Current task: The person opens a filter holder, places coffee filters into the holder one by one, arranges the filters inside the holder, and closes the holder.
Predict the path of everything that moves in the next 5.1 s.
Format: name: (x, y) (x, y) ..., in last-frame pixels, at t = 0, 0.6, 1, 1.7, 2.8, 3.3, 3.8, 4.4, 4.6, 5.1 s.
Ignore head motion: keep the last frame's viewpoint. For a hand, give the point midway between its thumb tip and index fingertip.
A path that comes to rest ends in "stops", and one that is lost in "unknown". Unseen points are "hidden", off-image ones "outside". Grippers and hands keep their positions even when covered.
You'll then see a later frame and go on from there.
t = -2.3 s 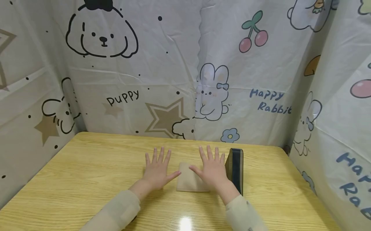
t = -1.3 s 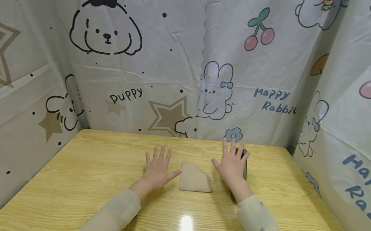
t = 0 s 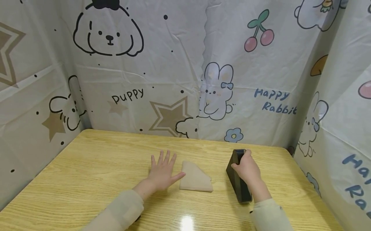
black filter holder with translucent lid: (238, 178) (238, 181) (241, 185) (235, 190) (219, 192) (215, 191) (210, 191) (208, 192) stops
stack of brown paper coffee filters: (195, 178) (195, 178) (195, 178) (195, 178) (192, 171) (192, 170) (189, 167) (190, 164) stops
left hand: (176, 161) (178, 163) (178, 162) (187, 167) (198, 179) (198, 179) (197, 180) (196, 180) stops
right hand: (235, 156) (233, 162) (231, 168) (225, 179) (208, 181) (205, 181) (200, 180) (196, 180) (194, 178) (193, 175)

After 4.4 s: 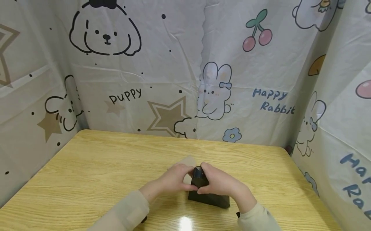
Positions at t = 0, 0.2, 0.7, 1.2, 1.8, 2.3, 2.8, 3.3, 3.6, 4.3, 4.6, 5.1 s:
black filter holder with translucent lid: (207, 192) (206, 193) (206, 192) (203, 190) (201, 189) (199, 188) (196, 188) (193, 186) (190, 185) (187, 182) (186, 181) (184, 179)
left hand: (194, 181) (193, 181) (192, 181) (191, 177) (192, 174) (189, 175) (185, 174) (182, 174) (180, 173) (176, 170) (175, 169) (172, 167)
right hand: (194, 181) (192, 179) (192, 175) (192, 174) (195, 173) (200, 171) (201, 170) (201, 167) (201, 166) (201, 164) stops

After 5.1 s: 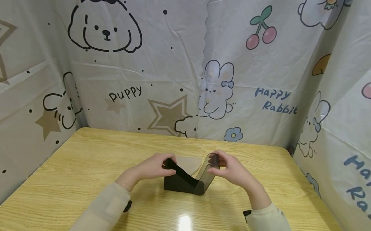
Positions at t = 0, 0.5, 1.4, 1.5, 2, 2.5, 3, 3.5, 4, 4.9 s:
stack of brown paper coffee filters: (188, 165) (188, 165) (188, 165) (188, 165) (188, 165) (188, 165) (188, 165) (188, 165) (189, 165) (215, 168)
left hand: (173, 167) (172, 170) (168, 170) stops
right hand: (202, 163) (204, 164) (206, 165) (206, 166) (210, 168) (214, 170) (214, 171) (209, 169) (195, 170) (218, 169)

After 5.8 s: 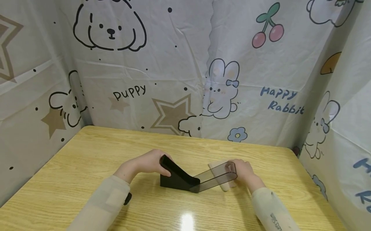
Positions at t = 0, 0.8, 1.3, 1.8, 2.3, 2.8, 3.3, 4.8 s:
stack of brown paper coffee filters: (224, 175) (233, 179) (233, 180) (234, 183) (236, 183) stops
brown paper coffee filter: hidden hidden hidden hidden hidden hidden (239, 177) (239, 139)
right hand: (224, 165) (227, 170) (226, 172) (227, 171) (232, 173) (236, 171) (240, 169) (243, 133)

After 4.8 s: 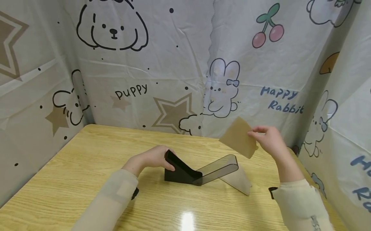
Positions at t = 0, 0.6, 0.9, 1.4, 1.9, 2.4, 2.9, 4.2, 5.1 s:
brown paper coffee filter: (239, 138) (220, 133) (211, 137) (203, 145) (196, 151) (194, 153) (191, 158) (187, 162) (186, 163)
right hand: (242, 132) (224, 128) (214, 132) (205, 139) (197, 145) (193, 147) (190, 149) (185, 156) (183, 159)

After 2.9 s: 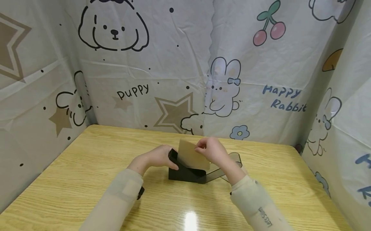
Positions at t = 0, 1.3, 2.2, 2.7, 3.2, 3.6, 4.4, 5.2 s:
brown paper coffee filter: (192, 157) (188, 161) stops
brown paper coffee filter: hidden hidden hidden hidden hidden hidden (241, 177) (246, 170)
right hand: (191, 149) (186, 155) (184, 158) (184, 157) (221, 132) (239, 154) (238, 169) (244, 160)

